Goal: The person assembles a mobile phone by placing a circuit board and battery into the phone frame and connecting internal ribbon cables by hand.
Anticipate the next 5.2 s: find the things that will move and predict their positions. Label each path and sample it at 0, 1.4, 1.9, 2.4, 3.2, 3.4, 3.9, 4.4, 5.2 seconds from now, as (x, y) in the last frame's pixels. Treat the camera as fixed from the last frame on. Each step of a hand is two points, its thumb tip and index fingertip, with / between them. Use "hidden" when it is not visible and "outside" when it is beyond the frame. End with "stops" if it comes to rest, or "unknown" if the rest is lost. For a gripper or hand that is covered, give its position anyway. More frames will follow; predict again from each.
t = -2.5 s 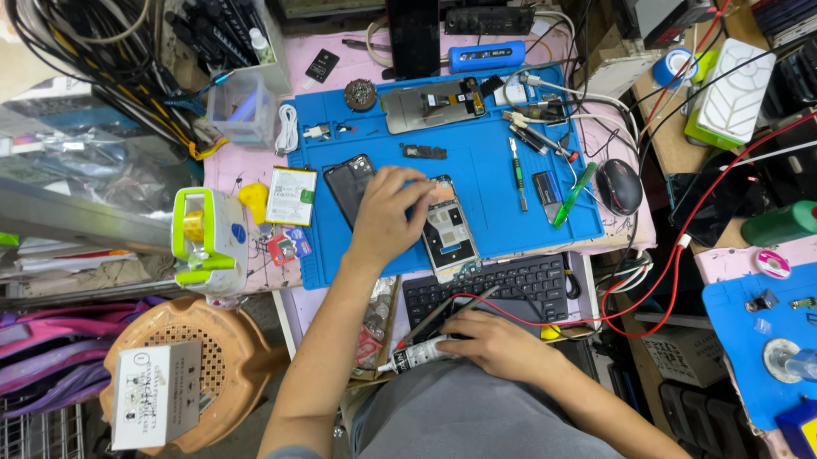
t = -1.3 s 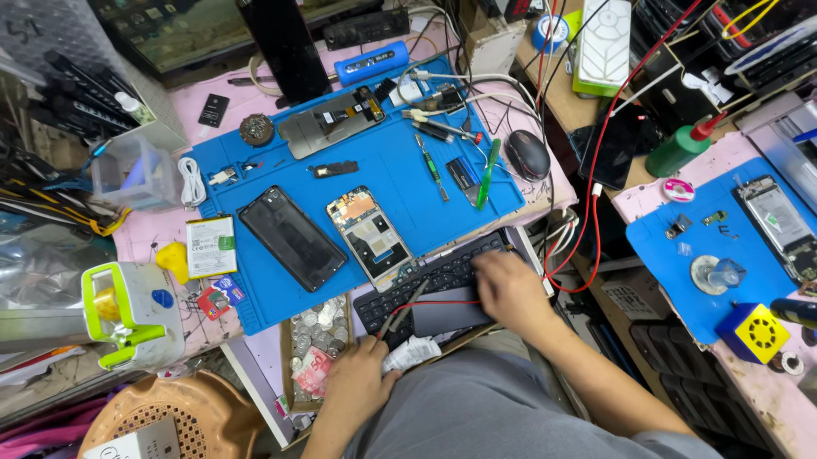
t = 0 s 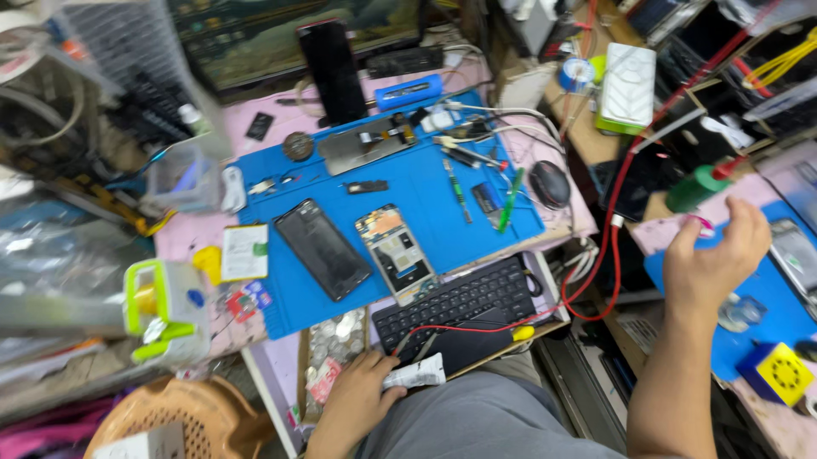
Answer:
left hand: (403, 392)/(396, 364) (405, 394)/(402, 359) (409, 396)/(404, 362) (387, 358)/(381, 332) (375, 232)/(352, 211) (372, 227)/(358, 202) (380, 216)/(373, 207) (373, 209)/(368, 199) (381, 231)/(361, 202)
right hand: (696, 236)/(720, 214) outside outside (433, 232)/(427, 221) (388, 212)/(381, 206) (391, 210)/(383, 204) (393, 207)/(388, 201) (386, 218)/(388, 213) (387, 211)/(388, 209)

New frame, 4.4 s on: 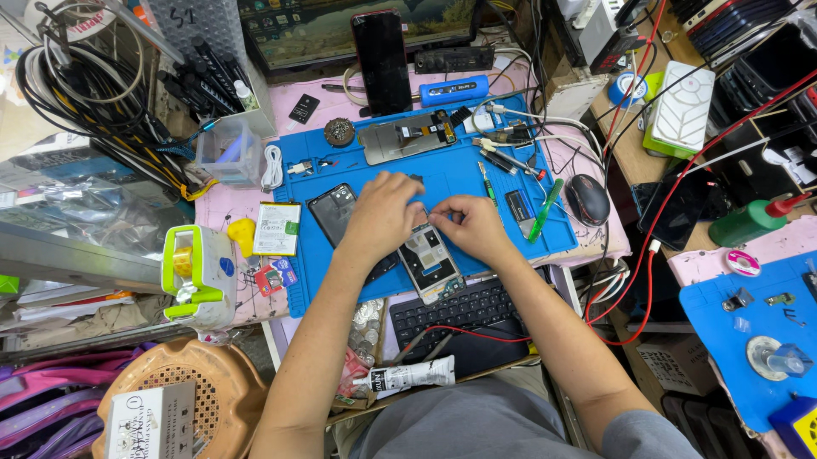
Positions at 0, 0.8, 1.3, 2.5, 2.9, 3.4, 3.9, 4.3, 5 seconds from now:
phone frame with circuit board: (428, 255) (429, 254) (436, 250) (446, 257) (448, 261) (445, 263) (445, 265) (449, 266) (455, 273)
left hand: (421, 209)/(417, 197) (426, 231)/(410, 199) (429, 220)/(427, 204) (437, 226)/(443, 215) (438, 226)/(442, 217) (433, 222)/(437, 219) (432, 224)/(436, 217) (434, 228)/(441, 211) (441, 230)/(441, 228)
right hand: (431, 219)/(434, 213) (434, 212)/(435, 210) (440, 221)/(443, 212) (450, 225)/(451, 210) (451, 224)/(452, 210) (459, 232)/(448, 224) (453, 241)/(449, 235) (452, 235)/(452, 239) (453, 243)/(456, 247)

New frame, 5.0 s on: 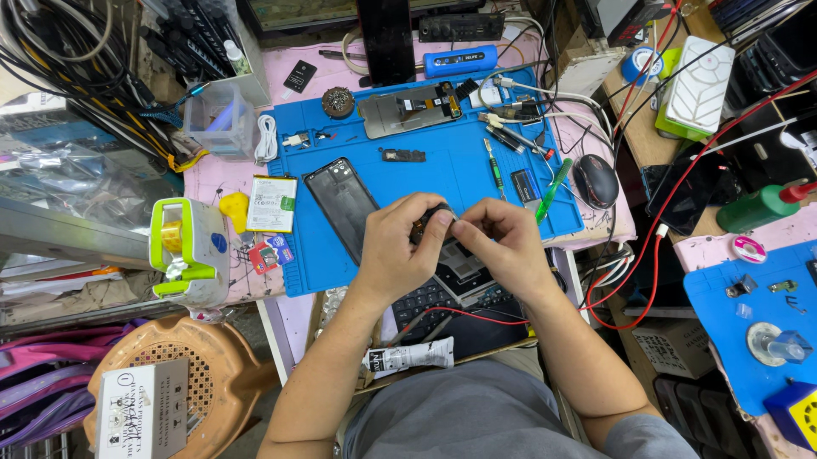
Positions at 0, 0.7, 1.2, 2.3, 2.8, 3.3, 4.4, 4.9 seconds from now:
phone frame with circuit board: (457, 256) (461, 270) (463, 277) (437, 294) (439, 305) (445, 304) (455, 308) (456, 313)
left hand: (448, 213)/(446, 210) (459, 246)/(462, 207) (463, 260)/(467, 208) (449, 252)/(442, 221) (452, 265)/(447, 233) (458, 264)/(448, 235) (462, 275)/(452, 241) (461, 281)/(451, 245)
right hand: (458, 226)/(461, 230) (468, 233)/(475, 238) (473, 234)/(478, 239) (473, 236)/(467, 233) (472, 247)/(471, 235) (472, 245)/(478, 238) (479, 246)/(484, 244) (475, 249)/(484, 250)

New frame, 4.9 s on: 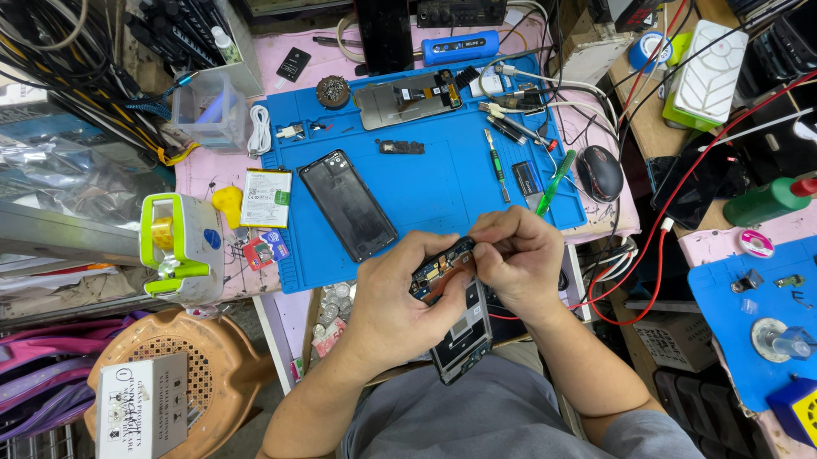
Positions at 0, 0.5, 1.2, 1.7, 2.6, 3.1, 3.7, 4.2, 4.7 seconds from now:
phone frame with circuit board: (456, 309) (452, 310) (453, 312) (443, 268) (441, 210) (433, 206) stops
black phone back cover: (347, 205) (347, 205) (347, 205) (347, 205) (347, 205) (347, 205) (347, 205) (316, 217) (301, 166)
left hand: (461, 277)/(451, 241) (460, 279)/(453, 245) (463, 281)/(455, 248) (441, 227)/(432, 205) (420, 190)/(388, 185) (399, 198)/(380, 190) (304, 282)/(297, 269) (318, 227)/(303, 210) (295, 203)/(290, 197)
right hand: (475, 243)/(485, 244) (477, 253)/(482, 250) (479, 255)/(485, 253) (472, 206)/(453, 203) (473, 256)/(475, 182) (497, 235)/(500, 170) (523, 198)/(522, 185) (496, 179)/(492, 161) (496, 178)/(491, 164)

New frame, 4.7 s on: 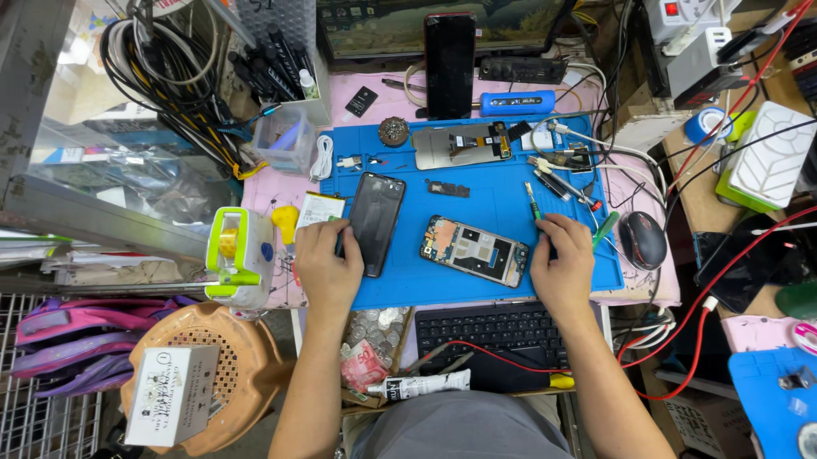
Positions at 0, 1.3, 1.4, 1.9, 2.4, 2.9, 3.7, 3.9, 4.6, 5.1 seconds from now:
black phone back cover: (374, 224) (370, 245) stops
left hand: (347, 230)/(344, 225) (356, 237)/(356, 229) (357, 237)/(357, 230) (359, 237)/(359, 230) (358, 238)/(359, 230) (385, 230)/(386, 224) (440, 221)/(438, 216) stops
right hand: (543, 236)/(540, 222) (555, 241)/(546, 227) (555, 241)/(547, 227) (554, 241)/(544, 231) (551, 243)/(542, 232) (547, 242)/(540, 233) (549, 240)/(543, 232) (550, 241)/(544, 232) (549, 242)/(543, 233) (526, 255)/(531, 239)

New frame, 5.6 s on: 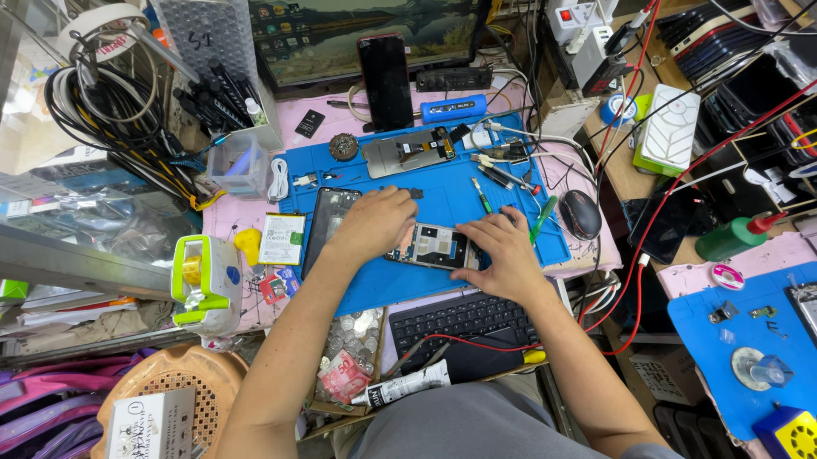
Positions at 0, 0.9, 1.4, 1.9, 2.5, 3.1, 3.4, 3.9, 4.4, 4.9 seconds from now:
left hand: (410, 224)/(406, 219) (405, 222)/(407, 216) (400, 279)/(392, 223) (403, 263)/(386, 242) (388, 247)/(380, 243) (388, 244)/(379, 245) (387, 237)/(379, 238) (403, 222)/(395, 224) (382, 241)/(374, 243) (379, 246)/(374, 247)
right hand: (453, 278)/(458, 228) (453, 277)/(463, 216) (456, 276)/(462, 218) (458, 258)/(459, 225) (458, 259)/(460, 233) (457, 258)/(460, 231) (457, 259)/(462, 234) (457, 260)/(462, 238) (457, 260)/(461, 236) (460, 266)/(462, 194)

